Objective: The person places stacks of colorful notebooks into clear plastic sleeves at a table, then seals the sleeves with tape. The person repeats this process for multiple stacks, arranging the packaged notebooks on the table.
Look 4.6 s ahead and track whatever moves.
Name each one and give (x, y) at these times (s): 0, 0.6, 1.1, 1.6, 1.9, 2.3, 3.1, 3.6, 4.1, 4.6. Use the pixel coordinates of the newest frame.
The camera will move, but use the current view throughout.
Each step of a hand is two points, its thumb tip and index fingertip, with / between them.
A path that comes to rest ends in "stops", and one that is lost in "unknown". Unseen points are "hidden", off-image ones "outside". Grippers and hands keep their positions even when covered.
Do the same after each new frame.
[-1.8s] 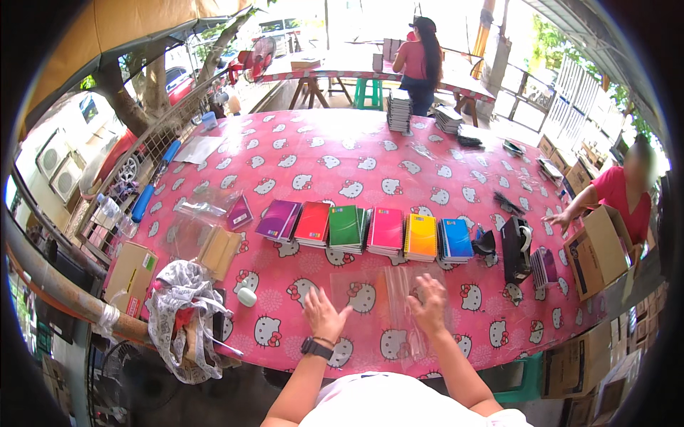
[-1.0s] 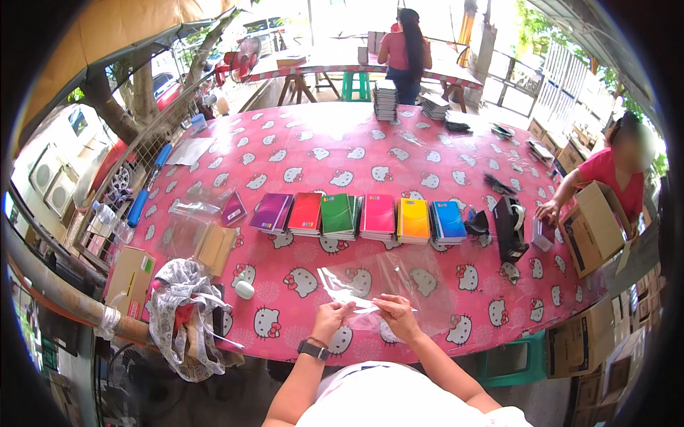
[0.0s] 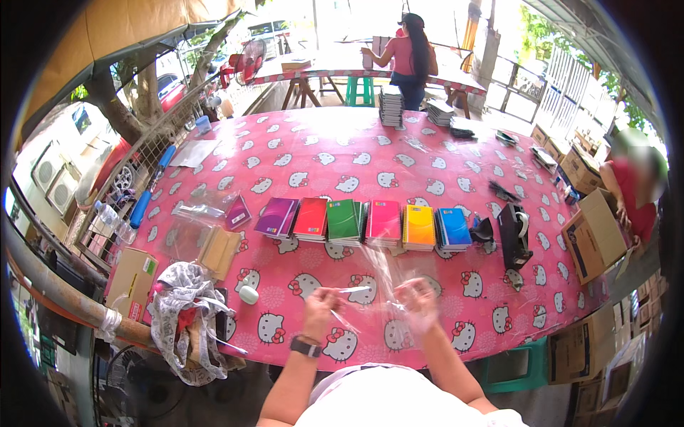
clear plastic sleeve: (385, 278) (314, 217) (190, 224) (206, 212) stops
clear plastic sleeve: (422, 294) (422, 294) (422, 294) (422, 294) (422, 294) (405, 294) (423, 280) (275, 301) (208, 234) (210, 230)
clear plastic sleeve: (355, 310) (330, 295) (336, 296) (342, 297) (349, 298) (361, 303) (364, 316) stops
left hand: (335, 290)/(335, 293) (308, 309)/(307, 307) (317, 310)/(316, 308) (298, 298)/(299, 299) (298, 285)/(297, 289) (317, 294)/(316, 295) (344, 306)/(332, 280) (261, 285)/(266, 281) (251, 279)/(238, 260) (246, 267)/(241, 257)
right hand: (409, 288)/(410, 284) (292, 193)/(285, 183) (170, 243)/(174, 238) (401, 305)/(398, 287) (433, 329)/(438, 309) (410, 298)/(418, 290) (469, 267)/(478, 256) (319, 314)/(306, 293) (395, 293)/(389, 274) (339, 257)/(339, 229)

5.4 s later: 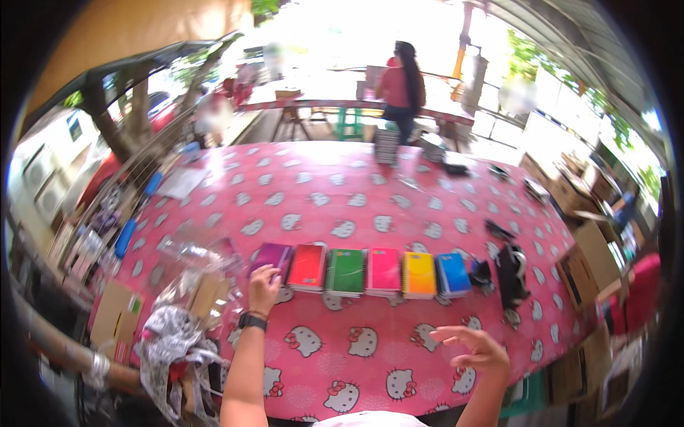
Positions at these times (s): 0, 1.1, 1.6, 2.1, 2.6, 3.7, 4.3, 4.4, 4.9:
purple spiral notebook: (270, 260) (359, 339) (369, 354) (362, 353) (362, 353) (362, 353) (362, 353) (362, 353) hidden
red spiral notebook: (307, 266) (307, 266) (307, 266) (298, 270) (304, 268) (380, 351) stops
green spiral notebook: (345, 270) (345, 270) (345, 270) (345, 270) (345, 270) (343, 267) (335, 291) (353, 328) (359, 344)
left hand: (277, 278)/(276, 272) (344, 335)/(350, 330) (361, 356)/(359, 342) (341, 346)/(335, 332) (270, 304)/(253, 290) (332, 334)/(328, 325) (320, 312)/(312, 297) (342, 323)/(338, 308) (348, 323)/(344, 305)
right hand: (457, 368)/(444, 333) (366, 370)/(361, 356) (361, 330)/(360, 322) (307, 295)/(305, 277) (328, 270)/(329, 254) (332, 289)/(325, 283) (346, 284)/(337, 277) (355, 304)/(346, 297) (365, 339)/(364, 330)

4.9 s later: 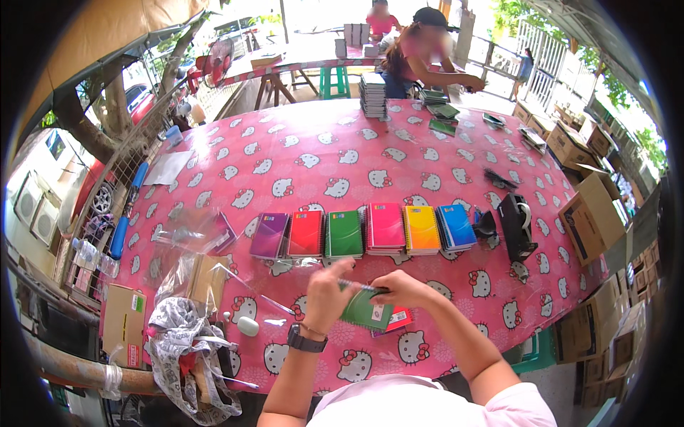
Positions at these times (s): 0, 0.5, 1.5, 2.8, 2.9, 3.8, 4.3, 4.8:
green spiral notebook: (368, 307) (383, 299) (384, 313) hidden hidden hidden hidden hidden
pink spiral notebook: (386, 226) (386, 226) (391, 282) hidden hidden hidden hidden hidden
yellow spiral notebook: (421, 228) (421, 228) (421, 228) (382, 303) (384, 302) (398, 305) (403, 311) hidden
blue spiral notebook: (456, 225) (456, 225) (456, 225) (456, 225) (456, 225) (380, 302) (385, 305) (392, 321)
left hand: (353, 286)/(348, 268) (376, 315)/(369, 295) (372, 318)/(359, 290) (375, 323)/(364, 295) (375, 322)/(364, 294) (367, 296)/(355, 285) (388, 300)/(374, 289) (390, 329)/(370, 291)
right hand: (373, 302)/(371, 293) (397, 287)/(404, 280) (408, 290)/(415, 289) (433, 269)/(435, 259) (438, 259)/(442, 250) (396, 309)/(411, 290) (393, 314)/(413, 289) (410, 343)/(422, 296)

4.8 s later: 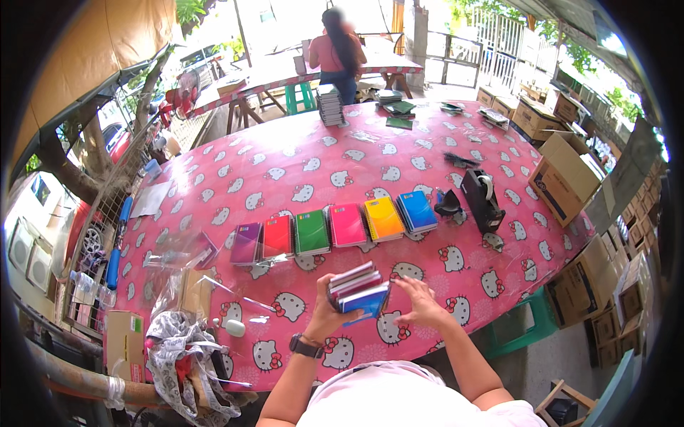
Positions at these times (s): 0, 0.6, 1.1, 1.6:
blue spiral notebook: (364, 303) (374, 317) (372, 318) (370, 285)
left hand: (363, 311)/(339, 277) (375, 326)/(352, 295) (375, 327)/(355, 299) (370, 286)/(363, 284)
right hand: (391, 325)/(395, 279) (376, 329)/(378, 291) (377, 328)/(376, 292) (407, 319)/(405, 293)

